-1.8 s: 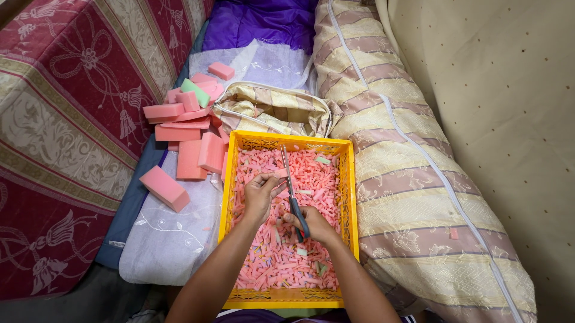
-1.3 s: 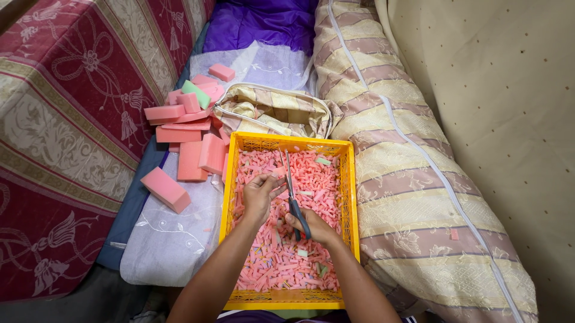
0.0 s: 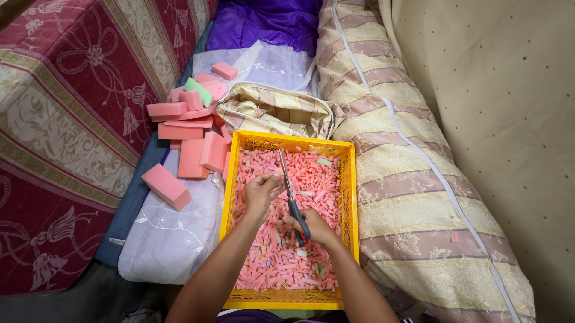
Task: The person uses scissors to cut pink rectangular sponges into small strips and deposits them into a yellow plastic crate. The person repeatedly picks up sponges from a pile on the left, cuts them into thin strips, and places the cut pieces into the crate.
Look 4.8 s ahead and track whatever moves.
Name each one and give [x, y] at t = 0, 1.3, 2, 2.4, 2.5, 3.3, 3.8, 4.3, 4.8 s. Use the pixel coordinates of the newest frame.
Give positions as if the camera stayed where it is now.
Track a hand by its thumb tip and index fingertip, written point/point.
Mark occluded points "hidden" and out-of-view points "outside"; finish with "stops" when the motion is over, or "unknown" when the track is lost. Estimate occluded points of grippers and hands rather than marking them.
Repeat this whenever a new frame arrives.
scissors with dark blue handles: [291, 199] [290, 199] [314, 188] [324, 186] [323, 186] [308, 191] [296, 199] stops
left hand: [275, 175]/[277, 175] [280, 179]/[282, 179] [274, 179]/[267, 173] [289, 205]/[295, 188] [290, 206]/[296, 187] [276, 177]/[276, 173] stops
right hand: [284, 218]/[285, 226] [285, 218]/[282, 224] [306, 201]/[304, 211] [320, 195]/[312, 208] [319, 196]/[311, 208] [302, 206]/[300, 216] [292, 219]/[292, 224] stops

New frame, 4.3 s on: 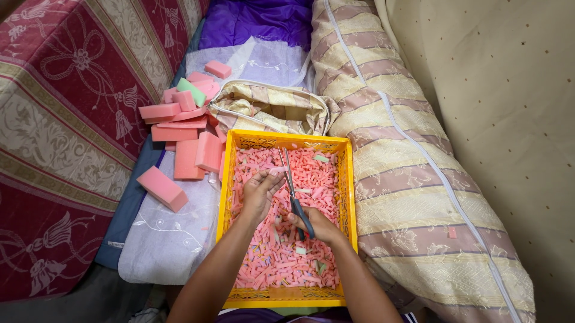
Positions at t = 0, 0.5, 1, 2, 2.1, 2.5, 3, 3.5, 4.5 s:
small pale pink sponge piece: [277, 170] [275, 170] [277, 173] [264, 174] [265, 174] [271, 172] [272, 168] [270, 172] [272, 174]

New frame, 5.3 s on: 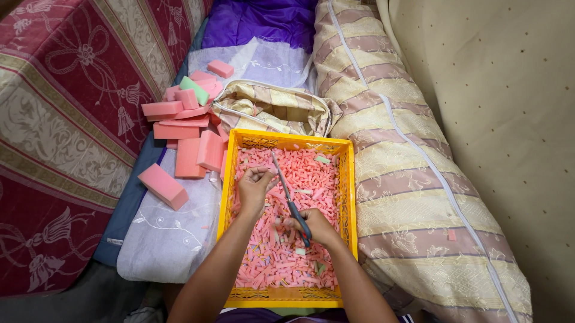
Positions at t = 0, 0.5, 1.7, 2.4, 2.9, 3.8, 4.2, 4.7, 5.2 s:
scissors with dark blue handles: [289, 199] [311, 186] [292, 198] [288, 198] stops
left hand: [271, 172]/[266, 171] [270, 199]/[277, 189] [265, 171]/[265, 170] [272, 175]/[274, 174] [272, 175]/[273, 174] [266, 173]/[269, 172] [269, 174]/[272, 172] stops
right hand: [286, 222]/[292, 230] [304, 199]/[301, 210] [286, 215]/[285, 224] [283, 219]/[286, 227] [282, 220]/[283, 226] [284, 218]/[285, 223] [283, 216]/[283, 223] [281, 220]/[287, 228] [280, 220]/[285, 227]

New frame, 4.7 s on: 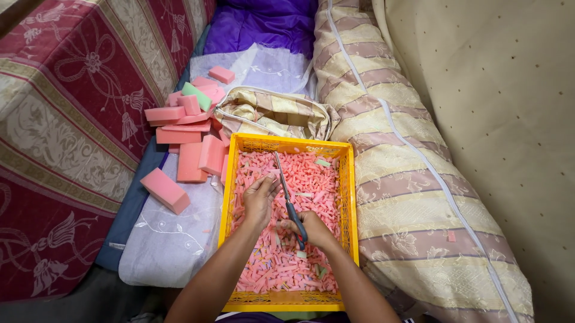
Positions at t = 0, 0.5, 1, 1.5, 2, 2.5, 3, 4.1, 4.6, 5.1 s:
flat pink sponge slab: [187, 127] [187, 127] [187, 127] [187, 127] [187, 127] [186, 129] [185, 124] [263, 165] [263, 162] [268, 164]
left hand: [270, 177]/[273, 175] [272, 177]/[275, 176] [275, 181]/[273, 174] [275, 181]/[274, 175] [251, 160]/[254, 158] [198, 149]/[201, 140] [195, 139]/[196, 127] [269, 171]/[264, 162] [268, 170]/[266, 166] [272, 173]/[271, 167]
right hand: [281, 224]/[287, 231] [280, 223]/[285, 231] [288, 210]/[292, 221] [289, 209]/[292, 219] [284, 213]/[291, 218] [285, 212]/[294, 217] [284, 213]/[295, 220] [284, 223]/[289, 221] [283, 224]/[284, 224] [285, 221]/[286, 225]

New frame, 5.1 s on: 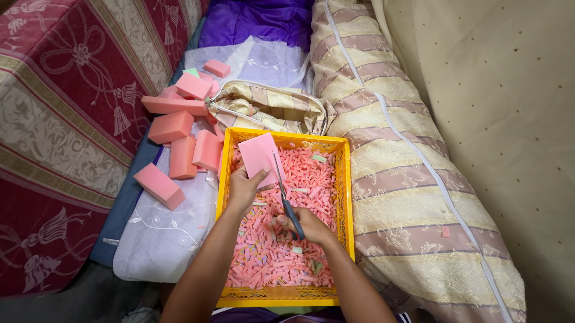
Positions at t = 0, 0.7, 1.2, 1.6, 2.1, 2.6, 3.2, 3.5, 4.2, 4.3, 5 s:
flat pink sponge slab: [261, 160] [261, 159] [256, 163] [267, 173] [266, 174] [261, 171] [256, 155] [262, 157] [264, 159] [264, 159] [257, 163]
left hand: [266, 168]/[266, 163] [266, 168]/[266, 163] [256, 161]/[254, 154] [268, 169]/[265, 161] [268, 169]/[265, 162] [260, 163]/[259, 153] [258, 164]/[253, 153] [264, 167]/[259, 155] [266, 168]/[263, 157] [265, 168]/[262, 157] [255, 161]/[251, 152]

